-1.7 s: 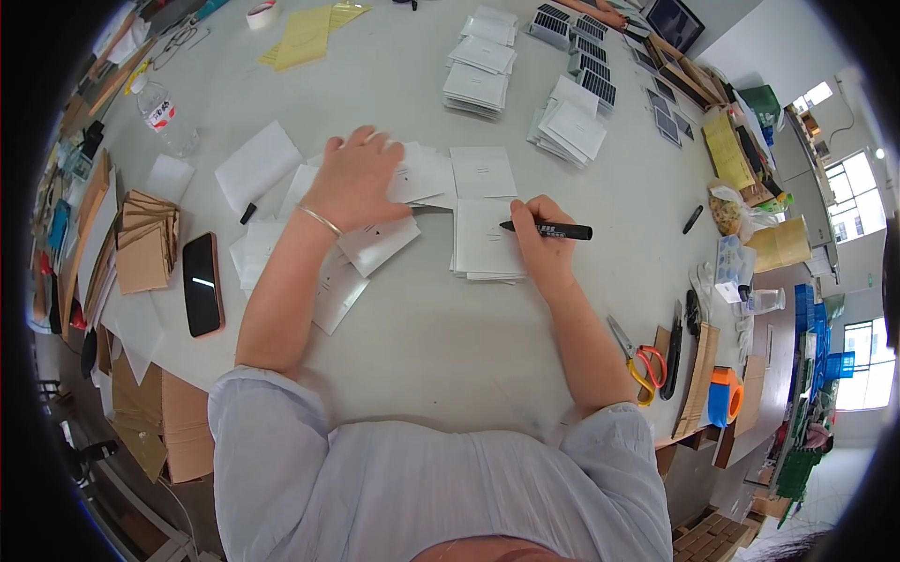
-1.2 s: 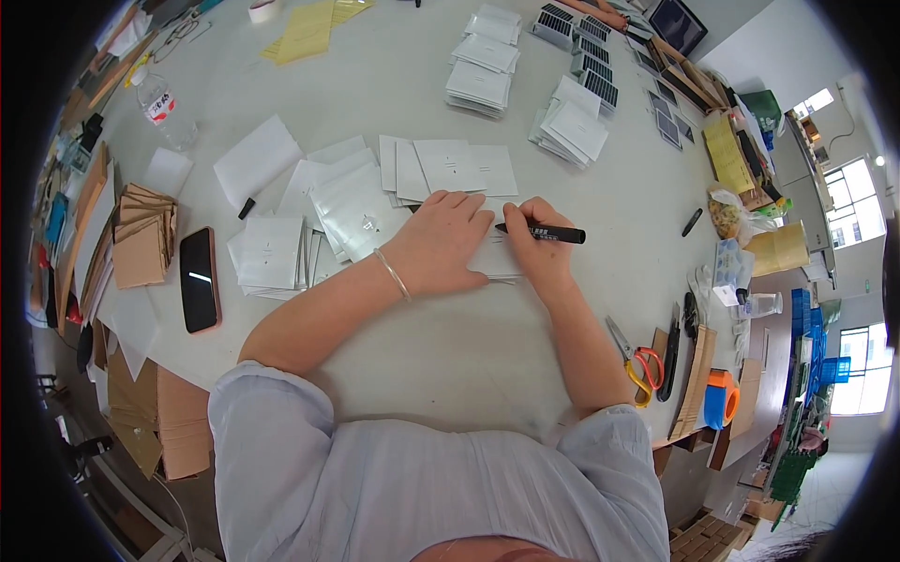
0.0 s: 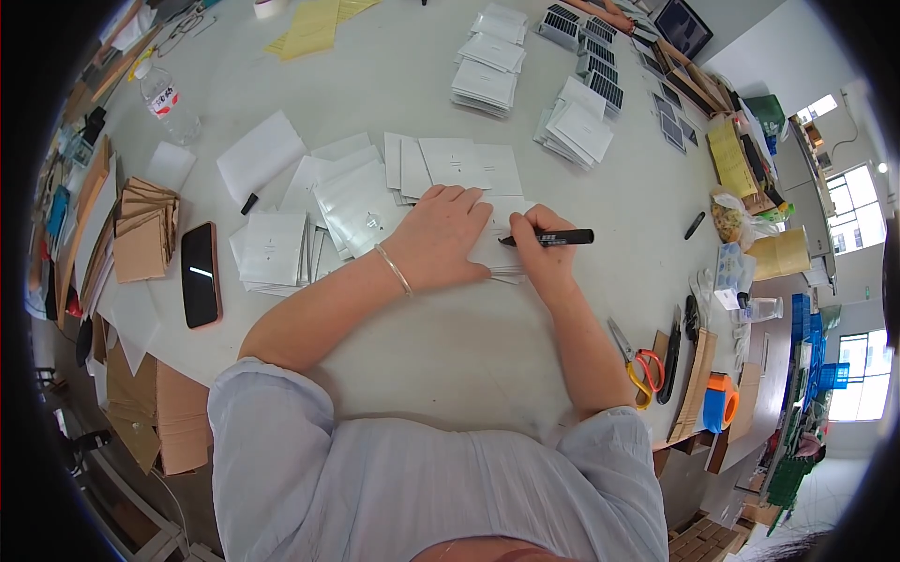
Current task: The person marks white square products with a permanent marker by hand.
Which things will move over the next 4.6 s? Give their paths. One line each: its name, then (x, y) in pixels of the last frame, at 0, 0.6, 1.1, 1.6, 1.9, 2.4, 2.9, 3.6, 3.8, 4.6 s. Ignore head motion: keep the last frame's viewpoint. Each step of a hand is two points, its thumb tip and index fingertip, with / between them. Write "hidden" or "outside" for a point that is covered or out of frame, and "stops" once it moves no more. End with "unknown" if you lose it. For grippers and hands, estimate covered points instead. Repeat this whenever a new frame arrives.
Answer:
white square panel: (495, 237) (455, 165) (472, 160) stops
white square panel: hidden (497, 236) (497, 236) (497, 236) (497, 236) (414, 171) (411, 172) (411, 172) (411, 172) hidden
white square panel: hidden hidden hidden hidden hidden (499, 235) (499, 235) (499, 235) (499, 235) (405, 172)
left hand: (479, 269)/(485, 209) (425, 216)/(424, 163) (482, 271)/(491, 215) (480, 268)/(487, 213) (480, 268)/(488, 214) (400, 203)/(403, 158) (488, 272)/(494, 217) (482, 266)/(486, 214) (482, 266)/(487, 213) (481, 266)/(489, 207)
right hand: (513, 217)/(525, 235) (521, 204)/(529, 222) (517, 207)/(527, 225) (514, 215)/(525, 233) (516, 215)/(526, 234) (527, 202)/(533, 222) (520, 206)/(530, 223) (516, 214)/(526, 231) (518, 215)/(527, 233) (520, 206)/(528, 223)

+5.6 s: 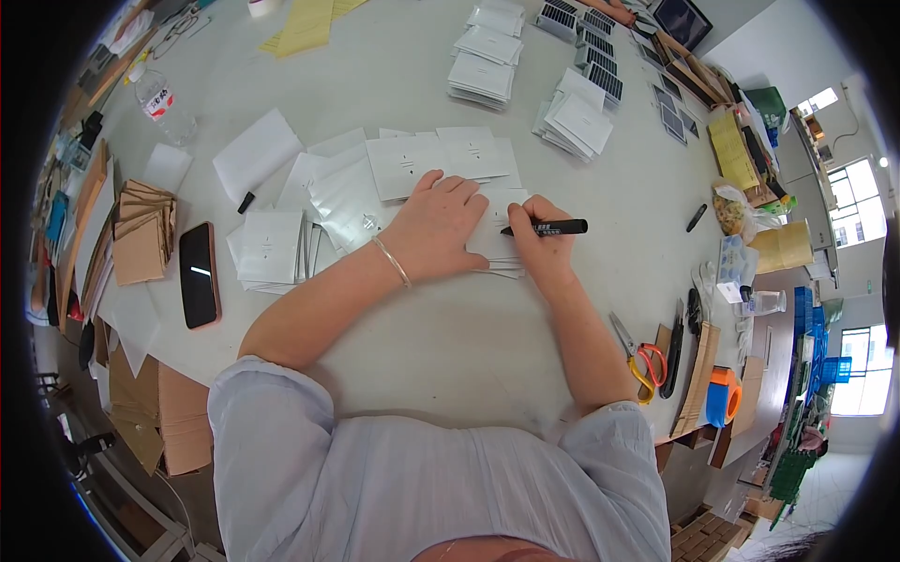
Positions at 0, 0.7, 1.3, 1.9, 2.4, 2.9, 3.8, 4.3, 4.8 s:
black permanent marker: (548, 228) (553, 222) (555, 224) (548, 227) (590, 214) (582, 207) (579, 207) (573, 168) (530, 147)
white square panel: (496, 228) (422, 168) (425, 163) (425, 163) hidden hidden hidden hidden hidden
white square panel: hidden (497, 226) (497, 226) (497, 226) (465, 189) (441, 158) (379, 154) (304, 186) (304, 186)
left hand: (477, 262)/(480, 206) (430, 221)/(433, 172) (481, 266)/(487, 211) (484, 264)/(490, 209) (437, 225)/(439, 179) (460, 183)/(462, 153) (398, 178)/(402, 142) (468, 185)/(461, 155) (471, 188)/(464, 159)
right hand: (513, 208)/(525, 226) (516, 198)/(525, 216) (518, 204)/(527, 222) (512, 207)/(523, 225) (577, 185)/(573, 204) (570, 179)/(566, 199) (564, 178)/(561, 197) (553, 144)/(548, 159) (501, 132)/(505, 148)

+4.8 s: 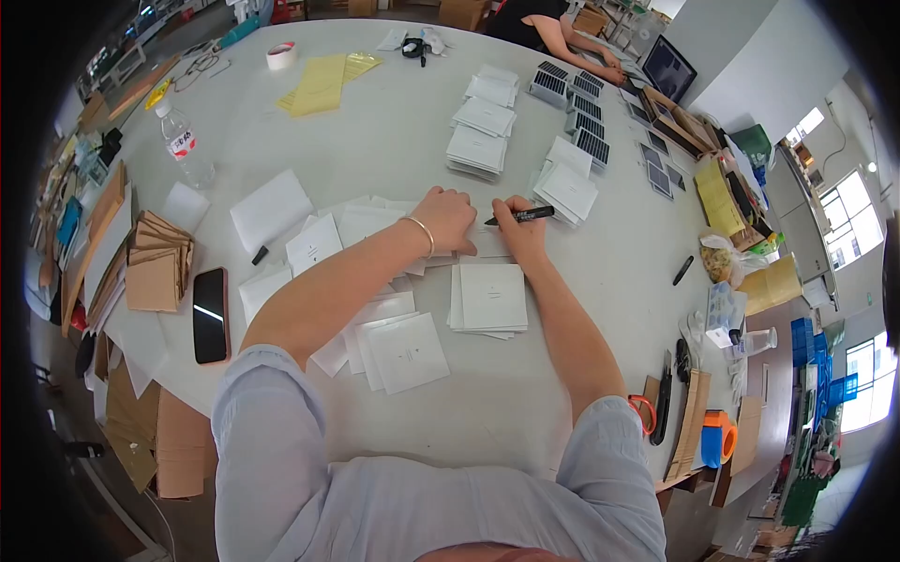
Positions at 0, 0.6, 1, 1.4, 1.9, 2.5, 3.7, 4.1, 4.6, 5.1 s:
black permanent marker: (522, 215) (517, 214) (525, 215) (522, 225) (519, 224) (552, 218) (585, 278) (586, 281) (576, 286) (551, 298)
left hand: (468, 254)/(461, 227) (471, 254)/(465, 224) (471, 254)/(464, 225) (472, 254)/(464, 225) (472, 254)/(464, 224) (492, 327)/(498, 263) (498, 343)/(525, 268) (508, 338)/(519, 264) (505, 340)/(507, 265) (495, 337)/(481, 278)
right hand: (494, 202)/(498, 216) (488, 205)/(495, 217) (496, 205)/(501, 219) (491, 217)/(500, 229) (492, 217)/(501, 230) (531, 197)/(530, 211) (581, 250)/(573, 269) (581, 255)/(573, 272) (568, 259)/(564, 278) (522, 278)/(529, 294)

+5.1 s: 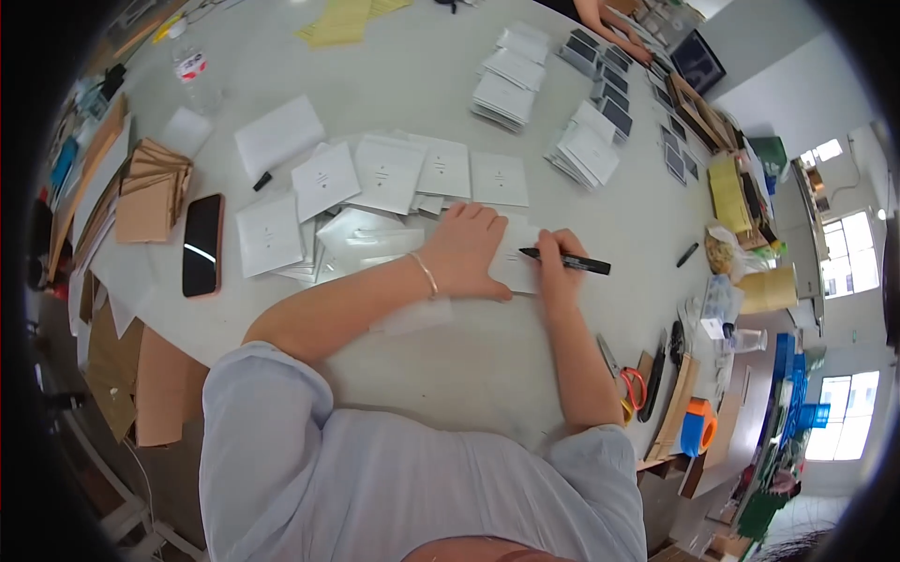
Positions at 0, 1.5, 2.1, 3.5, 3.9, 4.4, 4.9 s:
black permanent marker: (567, 260) (560, 271) (585, 262) (560, 269) (570, 265) (563, 260) (556, 261)
white square panel: (510, 256) (510, 256) (494, 218) (429, 182) (429, 182) hidden hidden
white square panel: hidden hidden (515, 261) (515, 261) (515, 261) (446, 184) (440, 185)
left hand: (506, 291)/(499, 228) (509, 294)/(499, 231) (483, 252)/(483, 196) (494, 292)/(501, 236) (494, 291)/(503, 245) (437, 218)/(436, 176) (493, 295)/(495, 245)
right hand: (541, 235)/(545, 253) (530, 247)/(540, 265) (566, 234)/(563, 252) (530, 246)/(538, 264) (544, 242)/(548, 260) (535, 235)/(540, 253) (528, 238)/(536, 254)

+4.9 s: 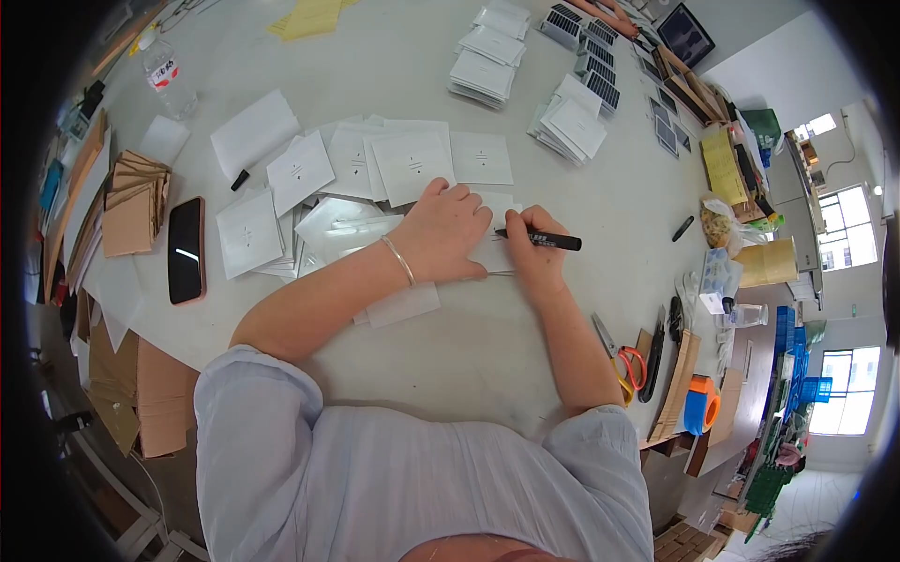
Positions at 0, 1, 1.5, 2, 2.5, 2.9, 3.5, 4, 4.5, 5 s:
black permanent marker: (540, 237) (559, 243) (541, 238) (543, 239) (541, 243) (565, 238) (534, 240) (534, 239) (536, 243) (571, 237)
white square panel: (489, 237) (495, 236) (419, 168) (414, 168) (414, 168) (414, 168) hidden hidden hidden hidden
white square panel: hidden hidden (488, 239) (488, 239) (488, 239) (491, 237) (420, 170) stops
left hand: (476, 276)/(474, 224) (473, 269)/(470, 225) (429, 216)/(435, 170) (475, 275)/(469, 228) (475, 273)/(469, 230) (472, 269)/(476, 226) (468, 263)/(468, 217) (471, 275)/(464, 227) (470, 274)/(463, 228) (461, 268)/(470, 224)
right hand: (509, 215)/(518, 231) (529, 218)/(533, 236) (510, 214)/(517, 230) (508, 218)/(518, 233) (508, 224)/(518, 241) (543, 211)/(544, 230) (503, 216)/(511, 231) (498, 220)/(508, 233) (501, 224)/(512, 240) (551, 207)/(550, 225)

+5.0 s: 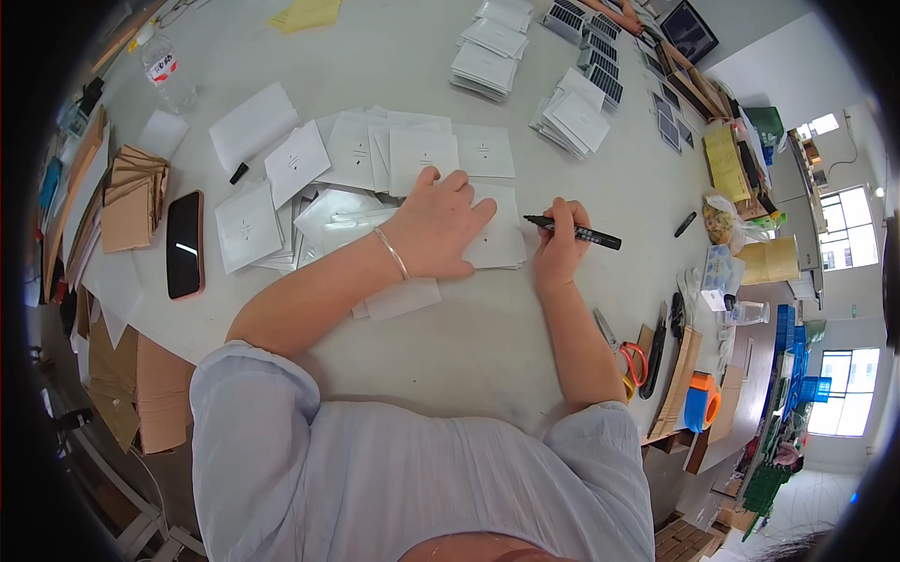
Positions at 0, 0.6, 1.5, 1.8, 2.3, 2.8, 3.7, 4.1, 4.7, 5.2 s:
black permanent marker: (574, 230) (535, 229) (539, 236) (533, 237) (563, 232) (536, 227) (538, 234) (558, 231) (534, 230) (536, 234)
white square panel: (491, 229) (420, 134) (477, 141) stops
white square panel: hidden (484, 229) (484, 229) (484, 229) (487, 231) (422, 237) (416, 234) (416, 234) hidden hidden
white square panel: hidden hidden hidden hidden hidden (485, 228) (485, 228) (489, 234) (457, 313) (457, 313)
left hand: (462, 261)/(472, 217) (422, 249)/(424, 215) (471, 264)/(463, 221) (472, 263)/(462, 221) (466, 263)/(470, 220) (439, 269)/(436, 228) (470, 268)/(464, 223) (465, 272)/(470, 229) (470, 271)/(470, 228) (470, 260)/(467, 221)
right hand: (553, 200)/(552, 219) (501, 205)/(509, 222) (503, 215)/(513, 231) (499, 218)/(510, 234) (541, 203)/(541, 222) (503, 204)/(510, 221) (503, 215)/(514, 232) (529, 205)/(532, 226) (500, 207)/(509, 224) (502, 215)/(511, 232)

